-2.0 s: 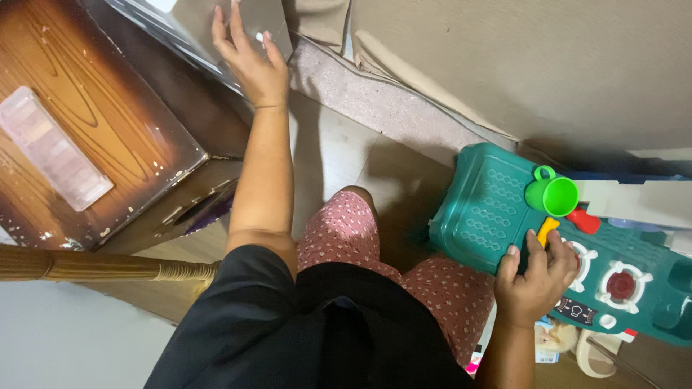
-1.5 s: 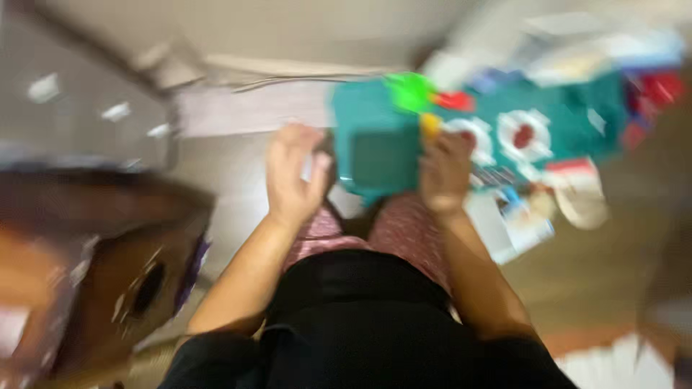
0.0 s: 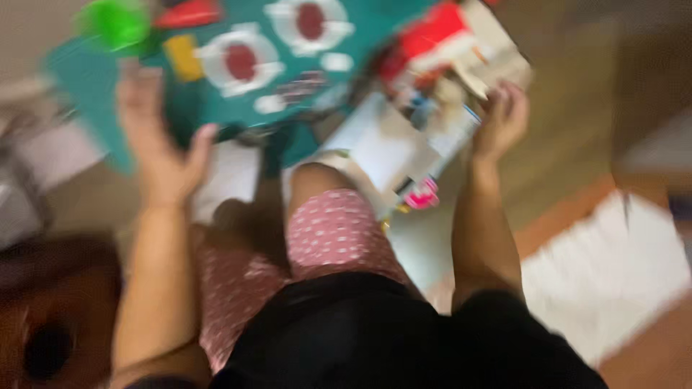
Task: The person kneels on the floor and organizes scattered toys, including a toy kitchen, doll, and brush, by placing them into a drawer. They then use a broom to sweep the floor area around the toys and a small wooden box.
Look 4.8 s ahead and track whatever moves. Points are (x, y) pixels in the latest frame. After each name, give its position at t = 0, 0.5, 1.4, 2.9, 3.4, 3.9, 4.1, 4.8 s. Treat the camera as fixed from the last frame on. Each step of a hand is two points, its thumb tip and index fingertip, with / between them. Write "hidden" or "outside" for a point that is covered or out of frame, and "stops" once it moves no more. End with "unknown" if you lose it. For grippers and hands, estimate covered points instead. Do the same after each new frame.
teal toy kitchen: (270, 49) (345, 27) stops
straw broom: outside outside (22, 245) hidden hidden (65, 177) (32, 197) (18, 355)
left hand: (215, 124)/(156, 76) outside (75, 228)/outside outside outside outside outside (89, 326)/outside
right hand: (500, 96)/(499, 89) (315, 122)/(302, 114) outside unknown

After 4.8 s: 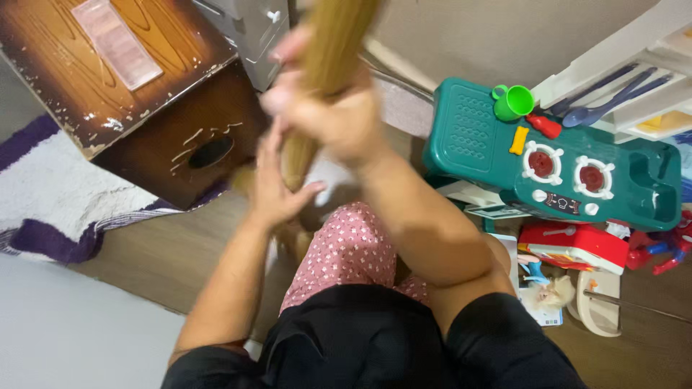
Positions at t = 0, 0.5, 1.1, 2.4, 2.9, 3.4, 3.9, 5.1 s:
teal toy kitchen: (566, 171) (566, 171) (566, 171) (566, 171) (566, 171) (566, 171) (561, 174) (391, 72)
straw broom: (297, 157) (145, 205) (145, 212) (156, 208) (154, 213) (128, 195) (207, 244) (207, 244)
left hand: (305, 178)/(268, 130) (168, 201)/(147, 202) (155, 202)/(131, 203) (166, 205)/(134, 201) (163, 208)/(128, 205) (186, 183)/(149, 180) (448, 163)/(433, 155) (319, 63)/(316, 71)
right hand: (283, 97)/(293, 59) (339, 153)/(337, 140) (366, 173)/(362, 165) (347, 183)/(343, 176) (342, 186)/(339, 179) (386, 178)/(383, 169) (663, 210)/(681, 218) (490, 120)/(511, 124)

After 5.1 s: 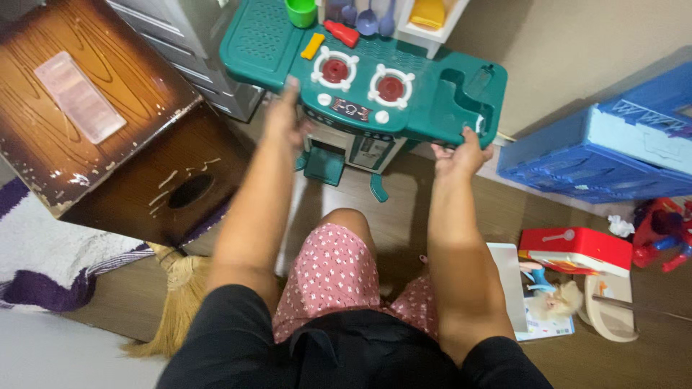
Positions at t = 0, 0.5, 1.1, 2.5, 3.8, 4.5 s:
teal toy kitchen: (362, 84) (356, 67) (353, 75) (360, 87) stops
straw broom: (175, 276) (175, 276) (175, 276) (175, 276) (175, 276) (109, 263)
flat white weighing scale: (508, 283) (508, 283) (508, 283) (475, 287) (463, 281) (463, 281)
red and white toy case: (575, 251) (575, 251) (575, 251) (575, 251) (575, 251) (555, 250)
left hand: (286, 76)/(286, 85) (292, 59)/(288, 67) (297, 61)/(271, 69) (366, 167)/(370, 170) (173, 263)/(139, 284) (173, 264)/(169, 266)
right hand: (467, 130)/(489, 134) (458, 112)/(483, 119) (451, 126)/(479, 135) (486, 318)/(482, 317) (524, 306)/(529, 320) (551, 263)/(554, 260)

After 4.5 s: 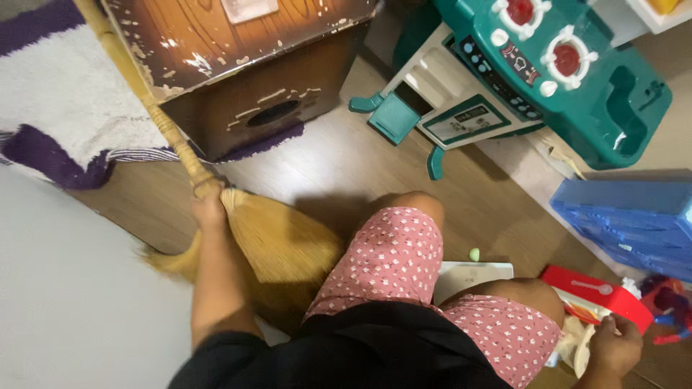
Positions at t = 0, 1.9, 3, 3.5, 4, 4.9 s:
straw broom: (195, 171) (636, 233) (631, 254) (644, 241) (646, 243) (492, 195)
flat white weighing scale: (470, 279) (470, 279) (470, 279) (470, 279) (470, 279) (478, 306)
red and white toy case: (595, 298) (635, 322) stops
left hand: (222, 182)/(213, 181) (560, 170)/(616, 140) (545, 164)/(602, 141) (546, 163)/(602, 140) (553, 167)/(606, 142) (477, 142)/(477, 148)
right hand: (612, 317)/(612, 314) outside outside outside outside (465, 340)/(453, 336)

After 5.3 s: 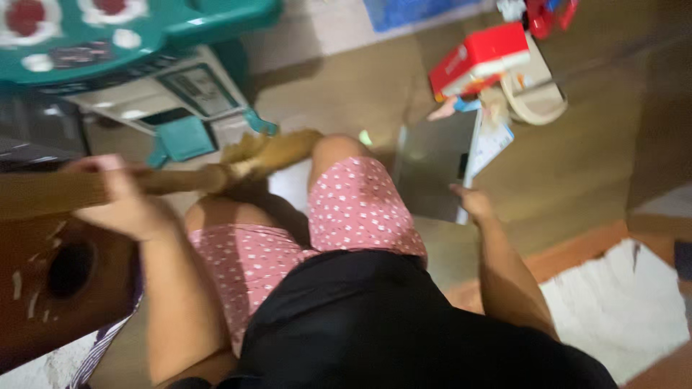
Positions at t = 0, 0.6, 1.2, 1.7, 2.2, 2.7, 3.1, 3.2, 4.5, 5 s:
straw broom: (173, 182) (131, 182) (180, 177) (231, 136) (232, 126) (227, 124) (224, 126) (224, 125) (238, 137) (250, 133)
flat white weighing scale: (435, 171) (358, 55) (294, 51) (299, 60) stops
red and white toy case: (479, 63) (479, 63) (479, 63) (479, 63) (485, 52) (454, 53) (443, 39) (443, 39) hidden (366, 3)
blue and white toy box: (492, 140) (492, 140) (492, 140) (492, 140) (492, 140) (492, 140) (492, 140) (492, 140) (492, 140) (476, 136)
left hand: (106, 157)/(95, 159) (162, 162)/(153, 165) (189, 157)/(175, 156) (227, 118)/(204, 114) (253, 115)/(246, 118) (236, 106)/(228, 110) (220, 102)/(218, 114) (219, 101)/(215, 110) (213, 108)/(205, 109) (225, 103)/(211, 100)
right hand: (448, 183)/(457, 190) (376, 98)/(379, 100) (290, 101)/(282, 111) (395, 111)/(393, 111) (492, 42)/(508, 69) (486, 64)/(489, 57) (443, 47)/(486, 19) (437, 50)/(484, 17) unknown

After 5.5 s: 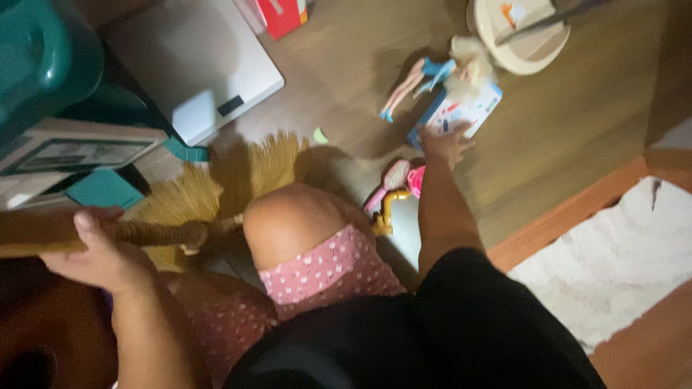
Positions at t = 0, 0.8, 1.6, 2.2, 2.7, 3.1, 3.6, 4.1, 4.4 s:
straw broom: (141, 233) (76, 257) (86, 250) (74, 257) (37, 261) (13, 319) (102, 306) (65, 377) (178, 273)
blue and white toy box: (456, 113) (300, 148) (184, 44) (184, 44) (184, 44) (184, 44) hidden hidden hidden
blonde doll in blue outfit: (436, 73) (436, 73) (436, 73) (420, 81) outside outside hidden hidden hidden
yellow toy faucet: (387, 209) (387, 209) (387, 209) (387, 209) (387, 209) (387, 209) (387, 209) (341, 204) (400, 234)
left hand: (90, 222)/(80, 213) (58, 238)/(55, 238) (55, 235)/(62, 233) (87, 236)/(61, 239) (71, 245)/(37, 243) (61, 294)/(41, 293) (52, 305)/(27, 299) outside (113, 293)/(143, 275)
right hand: (418, 128)/(471, 124) (338, 163)/(330, 102) (328, 108)/(326, 96) (383, 98)/(388, 95) (212, 125)/(190, 93) outside (391, 141)/(393, 125) (339, 197)/(363, 183) (389, 221)/(399, 218)

